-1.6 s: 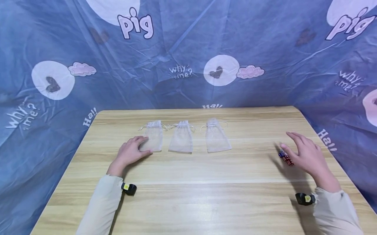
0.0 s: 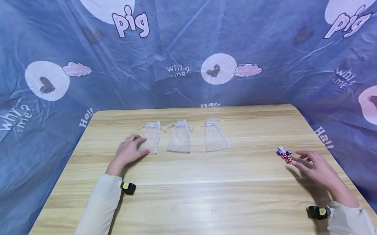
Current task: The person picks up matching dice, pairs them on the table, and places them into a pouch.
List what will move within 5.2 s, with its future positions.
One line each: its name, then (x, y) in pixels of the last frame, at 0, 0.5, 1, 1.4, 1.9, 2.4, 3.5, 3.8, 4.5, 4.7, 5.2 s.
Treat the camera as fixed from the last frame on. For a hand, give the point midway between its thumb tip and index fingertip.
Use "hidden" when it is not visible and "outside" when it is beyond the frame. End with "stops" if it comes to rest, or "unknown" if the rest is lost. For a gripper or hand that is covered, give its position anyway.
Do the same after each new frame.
red die: (289, 160) (289, 160) (289, 160) (289, 160) (289, 160) (283, 155) (239, 156) (227, 161) (204, 169) (198, 172) (189, 177)
right hand: (301, 159) (298, 161) (296, 163) (295, 163) (297, 163) (290, 158) (244, 159) (232, 163) (208, 173) (202, 176) (192, 180)

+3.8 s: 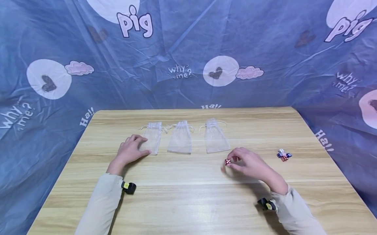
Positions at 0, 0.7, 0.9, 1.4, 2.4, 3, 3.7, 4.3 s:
red die: (228, 162) (205, 171) (199, 173) (191, 178) (188, 179) stops
right hand: (233, 165) (209, 174) (203, 177) (193, 181) (191, 182) (200, 172) (228, 156) (259, 148)

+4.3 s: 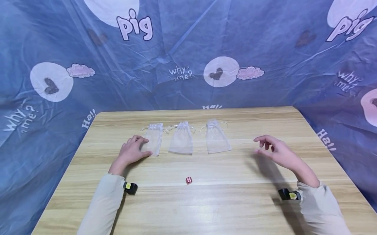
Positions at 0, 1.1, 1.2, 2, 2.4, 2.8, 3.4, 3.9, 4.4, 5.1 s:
red die: (286, 158) (286, 158) (286, 158) (286, 158) (287, 158) (286, 158) (287, 159) (286, 159) (286, 159) (274, 155)
right hand: (260, 148) (291, 152) (292, 154) (295, 160) (294, 160) (293, 160) (293, 161) (293, 161) (293, 162) (279, 157)

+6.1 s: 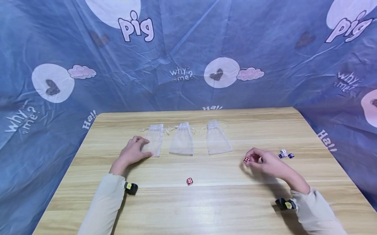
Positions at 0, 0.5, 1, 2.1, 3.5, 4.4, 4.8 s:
red die: (247, 160) (232, 164) (216, 173) (201, 181) (196, 180) stops
right hand: (251, 163) (237, 168) (221, 177) (205, 184) (199, 183) (203, 173) (199, 162)

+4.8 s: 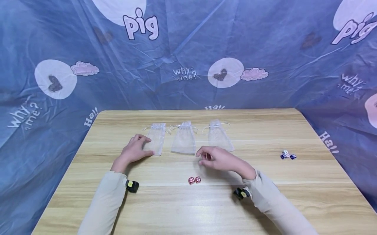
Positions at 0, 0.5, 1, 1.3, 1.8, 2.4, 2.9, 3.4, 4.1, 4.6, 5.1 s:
right hand: (202, 162) (194, 150) (185, 142) (177, 141) (170, 140) (167, 141) (164, 142) (164, 141) stops

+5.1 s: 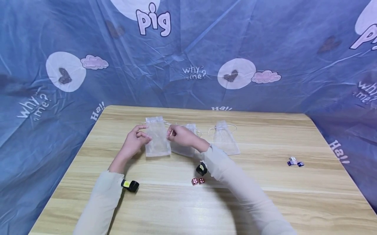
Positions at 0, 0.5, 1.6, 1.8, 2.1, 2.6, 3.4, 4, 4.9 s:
sheer white drawstring pouch: (157, 136) (160, 140) (168, 148) (168, 148) (168, 148) (167, 151) (167, 156) stops
left hand: (151, 133) (154, 136) (161, 141) (162, 143) (162, 145) (164, 149) (166, 152) (168, 154) (172, 157)
right hand: (170, 138) (174, 135) (178, 141) (178, 143) (179, 144) (179, 148) (177, 151) stops

